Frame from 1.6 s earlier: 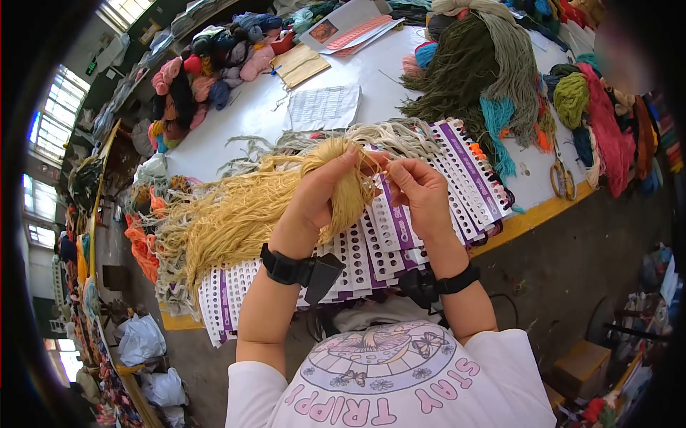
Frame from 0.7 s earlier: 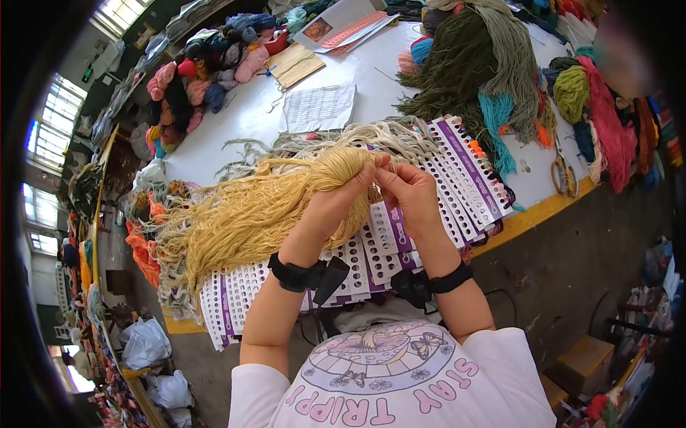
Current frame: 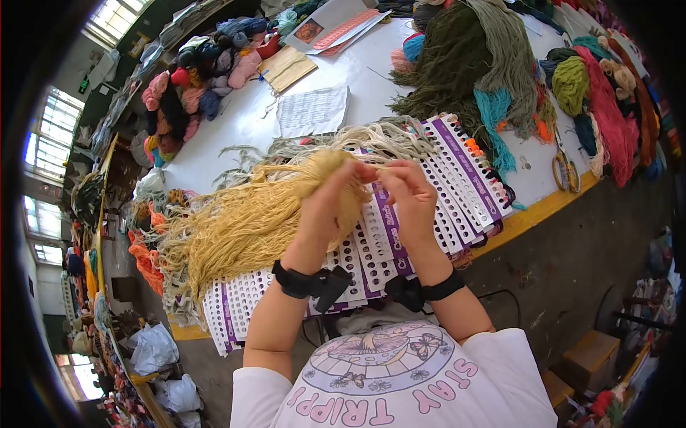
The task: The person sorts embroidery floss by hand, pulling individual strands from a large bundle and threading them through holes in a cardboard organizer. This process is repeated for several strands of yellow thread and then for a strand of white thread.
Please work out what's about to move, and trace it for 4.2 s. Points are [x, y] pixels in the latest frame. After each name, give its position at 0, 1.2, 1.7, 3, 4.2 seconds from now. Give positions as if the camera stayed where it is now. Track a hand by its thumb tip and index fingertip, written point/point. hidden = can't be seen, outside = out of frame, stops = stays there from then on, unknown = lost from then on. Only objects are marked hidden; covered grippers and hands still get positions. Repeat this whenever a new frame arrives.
large yellow floss bundle: [287, 198] [322, 182] [320, 181] [247, 200] [272, 218]
yellow floss strand: hidden [483, 167] [482, 168] [344, 172] hidden
left hand: [349, 164]/[359, 156] [406, 169]/[405, 178] [403, 167]/[403, 174] [248, 153]/[268, 149] [331, 170]/[362, 172]
right hand: [391, 175]/[385, 171] [419, 164]/[420, 164] [415, 168]/[416, 162] [410, 166]/[410, 161] [386, 177]/[378, 175]

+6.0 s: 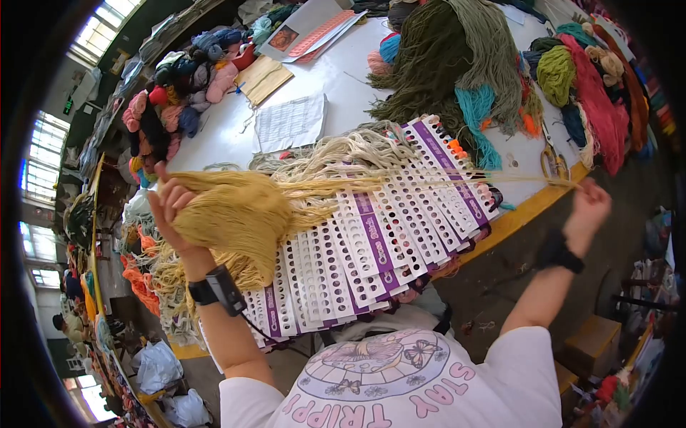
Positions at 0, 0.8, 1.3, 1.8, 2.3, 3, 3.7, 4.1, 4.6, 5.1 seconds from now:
large yellow floss bundle: [236, 212] [304, 194] [306, 197] [307, 194] [300, 196] [308, 197] [241, 222] [247, 243] [247, 241] [254, 240]
yellow floss strand: [450, 180] [475, 171] [470, 171] [471, 169] [470, 172] [472, 176] [325, 184] hidden hidden hidden
left hand: [157, 187]/[162, 176] [391, 177]/[391, 185] [398, 178]/[395, 185] [396, 174]/[399, 180] [374, 167]/[375, 176] [396, 169]/[399, 176] [239, 172]/[262, 167] [307, 194]/[348, 197] [309, 196]/[341, 194] [321, 194]/[347, 195]
right hand: [599, 185]/[597, 189] [409, 169]/[410, 173] [408, 170]/[407, 171] [407, 173]/[408, 168] [406, 178]/[407, 174] [404, 170]/[411, 179] [386, 177]/[385, 173] [343, 208]/[336, 209] [357, 210]/[348, 204] [369, 198]/[357, 200]

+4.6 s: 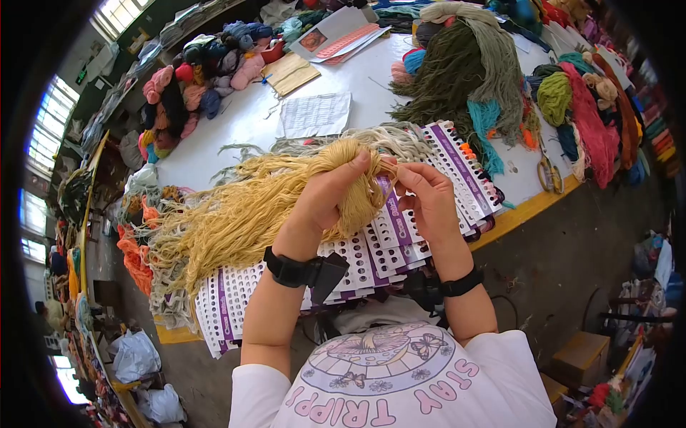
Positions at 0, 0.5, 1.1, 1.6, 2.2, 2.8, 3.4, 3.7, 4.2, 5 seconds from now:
large yellow floss bundle: [292, 190] [300, 189] [306, 185] [310, 182] [311, 180] [276, 157] [345, 156] [341, 160] stops
yellow floss strand: hidden hidden hidden hidden hidden [456, 180] [496, 161] [496, 166] stops
left hand: [362, 152]/[384, 159] [372, 152]/[390, 160] [387, 153]/[399, 156] [391, 152]/[403, 153] [393, 154]/[402, 151] [189, 121]/[199, 98] [429, 154]/[430, 161] [422, 157]/[419, 162] [423, 159]/[423, 165] [419, 155]/[419, 160]
right hand: [402, 170]/[392, 166] [411, 161]/[400, 163] [401, 170]/[397, 166] [406, 166]/[399, 164] [402, 167]/[396, 168] [566, 184]/[566, 188] [440, 149]/[431, 149] [438, 150]/[438, 152] [437, 157]/[437, 158] [435, 161]/[435, 157]

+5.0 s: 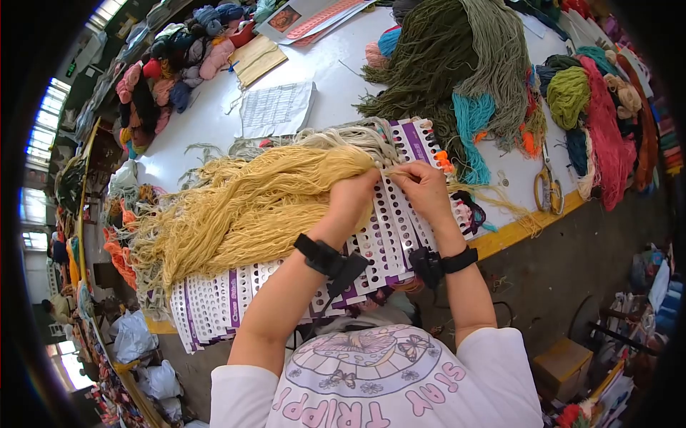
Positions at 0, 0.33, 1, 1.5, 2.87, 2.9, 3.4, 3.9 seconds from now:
large yellow floss bundle: [279, 182] [284, 182] [249, 190] [261, 205] [280, 199] [267, 197] [291, 180] [288, 175]
yellow floss strand: hidden hidden hidden hidden [387, 182] [394, 188] [417, 223] [417, 221]
left hand: [376, 169]/[376, 175] [389, 175]/[392, 179] [316, 156]/[348, 155] [336, 163]/[366, 173] [280, 153]/[304, 145] [252, 144]/[279, 131] [392, 164]/[395, 168] [390, 171]/[388, 177]
right hand: [395, 178]/[397, 171] [398, 167]/[400, 175] [363, 187]/[359, 182] [384, 184]/[376, 176] [465, 184]/[453, 177] [488, 186]/[476, 180] [443, 162]/[416, 168] [402, 164]/[402, 172]

